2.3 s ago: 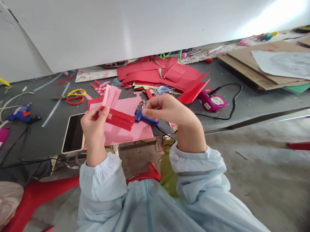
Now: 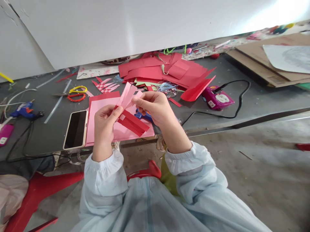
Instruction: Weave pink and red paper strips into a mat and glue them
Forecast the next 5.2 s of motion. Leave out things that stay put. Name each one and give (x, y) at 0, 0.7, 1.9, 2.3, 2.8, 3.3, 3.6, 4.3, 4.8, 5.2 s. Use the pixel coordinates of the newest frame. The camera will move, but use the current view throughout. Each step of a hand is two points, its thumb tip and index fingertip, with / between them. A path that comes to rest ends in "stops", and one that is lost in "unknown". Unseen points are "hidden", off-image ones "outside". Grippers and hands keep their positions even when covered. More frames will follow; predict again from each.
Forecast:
pink and red woven paper mat: (129, 111) (129, 112) (132, 111) (132, 110) (134, 107) (137, 107) (136, 105) (120, 102) (131, 102) (130, 104)
left hand: (124, 107)/(120, 110) (131, 113)/(125, 114) (134, 121)/(127, 115) (130, 113)/(125, 118) (133, 115)/(126, 117) (126, 108)/(126, 119) (119, 102)/(124, 119) (114, 106)/(115, 114) (127, 113)/(125, 112) (123, 109)/(121, 110)
right hand: (129, 99)/(138, 107) (134, 101)/(139, 108) (139, 92)/(146, 100) (139, 92)/(147, 100) (127, 109)/(135, 111) (133, 97)/(141, 105) (136, 93)/(142, 103) (143, 109)/(130, 109) (125, 109)/(125, 110) (124, 113)/(125, 114)

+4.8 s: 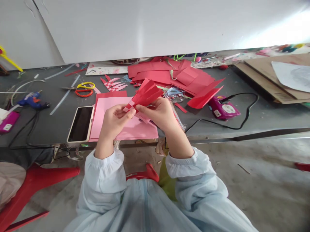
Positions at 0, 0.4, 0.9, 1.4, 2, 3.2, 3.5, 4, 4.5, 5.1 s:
pink and red woven paper mat: (141, 101) (140, 103) (146, 107) (146, 110) (147, 109) (146, 108) (149, 106) (147, 109) (147, 109) (142, 105)
right hand: (135, 107)/(134, 108) (133, 111)/(133, 112) (133, 112)/(142, 109) (149, 93)/(149, 101) (142, 101)/(148, 105) (151, 92)/(152, 101) (139, 105)/(144, 105) (153, 89)/(153, 100) (141, 101)/(146, 104) (163, 86)/(160, 93)

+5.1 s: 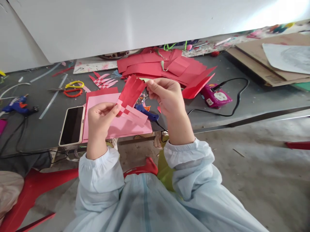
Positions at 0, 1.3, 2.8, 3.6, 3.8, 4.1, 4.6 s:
pink and red woven paper mat: (130, 101) (115, 98) (131, 104) (130, 103) (130, 103) (128, 107) (130, 108)
left hand: (122, 106)/(119, 108) (110, 102)/(107, 104) (125, 110)/(122, 112) (122, 107)/(120, 111) (123, 108)/(121, 108) (123, 108)/(119, 109) (117, 110)/(117, 111)
right hand: (148, 80)/(148, 88) (131, 131)/(143, 135) (128, 98)/(135, 102) (134, 89)/(142, 99) (133, 91)/(141, 100) (130, 94)/(137, 102) (138, 107)/(140, 106)

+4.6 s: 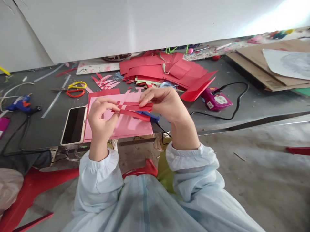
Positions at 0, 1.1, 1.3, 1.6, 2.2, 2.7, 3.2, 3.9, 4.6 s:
pink and red woven paper mat: (132, 110) (106, 89) (108, 91) (108, 89) (99, 86) (104, 83) (104, 90) (49, 117) (36, 127)
blue hot glue gun: (149, 116) (149, 116) (145, 112) (144, 110) (189, 120) (193, 107) hidden hidden hidden
red and yellow handled scissors: (72, 90) (72, 90) (72, 90) (72, 90) (72, 90) (72, 90) (72, 90) (72, 90) (82, 95)
left hand: (119, 111)/(119, 112) (101, 100)/(92, 101) (103, 99)/(94, 101) (104, 100)/(95, 101) (99, 99)/(89, 96) (103, 97)/(95, 94) (99, 100)/(93, 98) (44, 125)/(44, 124) (28, 133)/(30, 133)
right hand: (139, 108)/(142, 107) (170, 94)/(170, 92) (150, 113)/(153, 111) (148, 117)/(150, 116) (189, 128)/(190, 130) (194, 114)/(196, 114) (174, 113)/(174, 114) (102, 95)/(106, 98) (83, 96)/(81, 92)

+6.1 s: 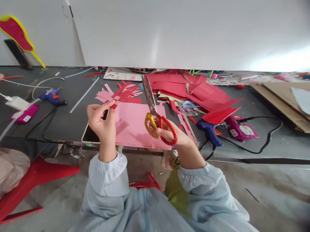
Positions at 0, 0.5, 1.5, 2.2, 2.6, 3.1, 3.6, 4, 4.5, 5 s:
pink and red woven paper mat: (116, 97) (116, 90) (115, 96) (124, 99) (124, 98) (123, 98) (123, 98) (123, 99) (124, 99) (120, 99)
red and yellow handled scissors: (156, 117) (149, 126) (146, 132) (143, 128) (143, 129) (142, 128) (142, 127) (142, 127) (141, 126) (144, 129)
left hand: (115, 106)/(113, 102) (116, 105)/(113, 101) (118, 103)/(114, 104) (131, 104)/(127, 108) (130, 105)/(128, 109) (130, 105)/(128, 109) (129, 105)/(128, 110) (131, 105)/(128, 112) (132, 104)/(127, 111) (127, 102)/(123, 107)
right hand: (156, 131)/(149, 126) (153, 139)/(146, 133) (152, 146)/(143, 138) (146, 143)/(139, 133) (148, 145)/(139, 136) (145, 136)/(139, 135) (144, 136)/(139, 136) (145, 136)/(138, 134) (144, 135)/(139, 135) (145, 140)/(140, 136)

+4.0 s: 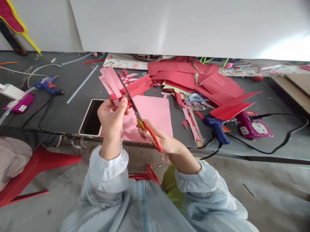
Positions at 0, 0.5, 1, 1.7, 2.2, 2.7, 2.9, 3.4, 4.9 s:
pink and red woven paper mat: (120, 89) (121, 88) (117, 88) (117, 85) (123, 88) (122, 90) (117, 85) (114, 87) (126, 92)
red and yellow handled scissors: (141, 121) (141, 120) (145, 123) (157, 116) (161, 114) (161, 114) (157, 119) (149, 124) (145, 122)
left hand: (129, 96)/(125, 103) (131, 95)/(124, 102) (125, 92)/(120, 98) (112, 99)/(114, 90) (123, 95)/(118, 89) (127, 94)/(117, 97) (124, 92)/(115, 97) (127, 92)/(119, 97) (136, 102)/(131, 107)
right hand: (144, 131)/(137, 129) (143, 131)/(138, 130) (143, 135)/(139, 131) (158, 123)/(145, 120) (163, 121)/(150, 120) (163, 123)/(150, 122) (160, 127)/(147, 126) (153, 137)/(141, 132) (147, 137)/(135, 130)

